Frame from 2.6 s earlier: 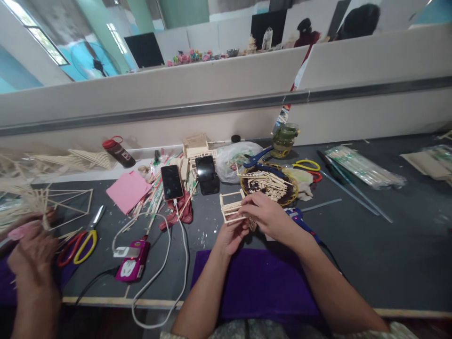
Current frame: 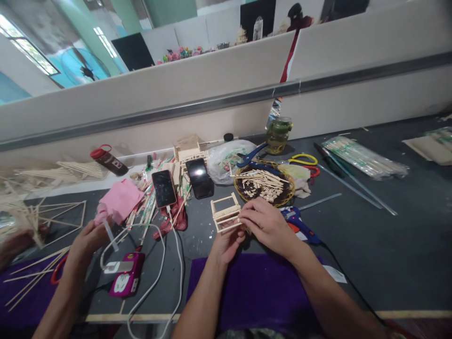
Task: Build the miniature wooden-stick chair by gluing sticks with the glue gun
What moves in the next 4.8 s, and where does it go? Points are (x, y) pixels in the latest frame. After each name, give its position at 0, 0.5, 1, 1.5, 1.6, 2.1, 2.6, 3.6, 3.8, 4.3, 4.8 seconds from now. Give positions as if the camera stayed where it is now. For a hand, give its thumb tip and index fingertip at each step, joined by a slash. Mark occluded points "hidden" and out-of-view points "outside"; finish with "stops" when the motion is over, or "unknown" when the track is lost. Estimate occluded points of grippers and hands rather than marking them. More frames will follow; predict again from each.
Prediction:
right hand: (243, 218)/(239, 222) (243, 219)/(240, 221) (243, 220)/(241, 225) (238, 222)/(240, 226) (238, 223)/(240, 226) (244, 222)/(238, 223) (246, 226)/(234, 222) (244, 226)/(235, 221) (247, 227)/(240, 218) stops

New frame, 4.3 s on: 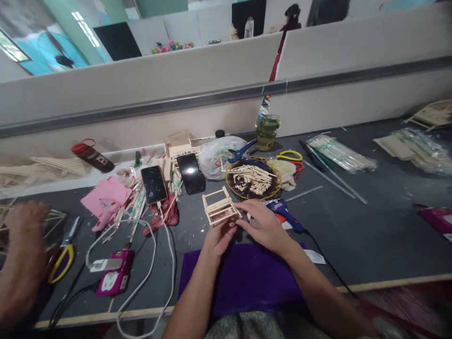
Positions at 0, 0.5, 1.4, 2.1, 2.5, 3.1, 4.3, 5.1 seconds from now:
blue hot glue gun: (278, 207) (278, 207) (278, 207) (278, 207) (278, 207) (274, 210) (280, 209) (301, 206)
right hand: (238, 220)/(233, 207) (239, 217)/(232, 211) (238, 218)/(230, 212) (239, 218)/(230, 212) (239, 218)/(231, 214) (288, 214)/(285, 212) (293, 220)/(290, 211) (309, 219)/(308, 207)

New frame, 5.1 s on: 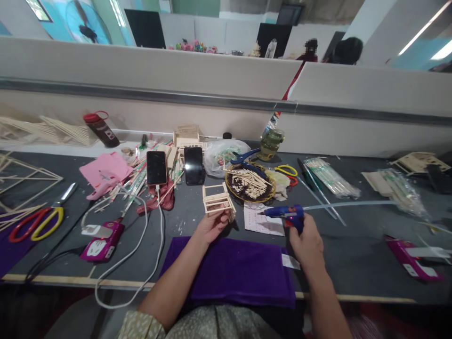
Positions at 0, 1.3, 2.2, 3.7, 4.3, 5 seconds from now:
blue hot glue gun: (288, 214) (260, 195) (257, 196) (256, 192) stops
right hand: (293, 225)/(295, 215) (264, 208)/(268, 209) (261, 207)/(261, 205) (260, 203)/(264, 203) (258, 200)/(259, 199) (260, 201)/(258, 196)

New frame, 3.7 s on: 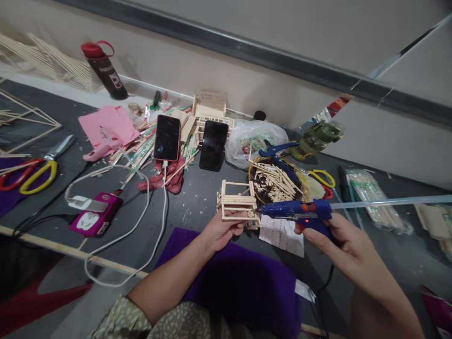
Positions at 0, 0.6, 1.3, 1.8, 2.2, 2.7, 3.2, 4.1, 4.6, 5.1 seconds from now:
blue hot glue gun: (301, 212) (300, 209) (299, 208) (299, 207) (300, 208) (302, 211) (305, 213) (306, 231) (303, 236) (306, 241)
right hand: (304, 229)/(304, 227) (304, 225)/(299, 219) (304, 225)/(298, 215) (303, 225)/(297, 214) (305, 225)/(299, 217) (306, 227)/(302, 223) (307, 230)/(303, 223) (307, 248)/(302, 239) (303, 255)/(298, 246) (304, 260)/(300, 245)

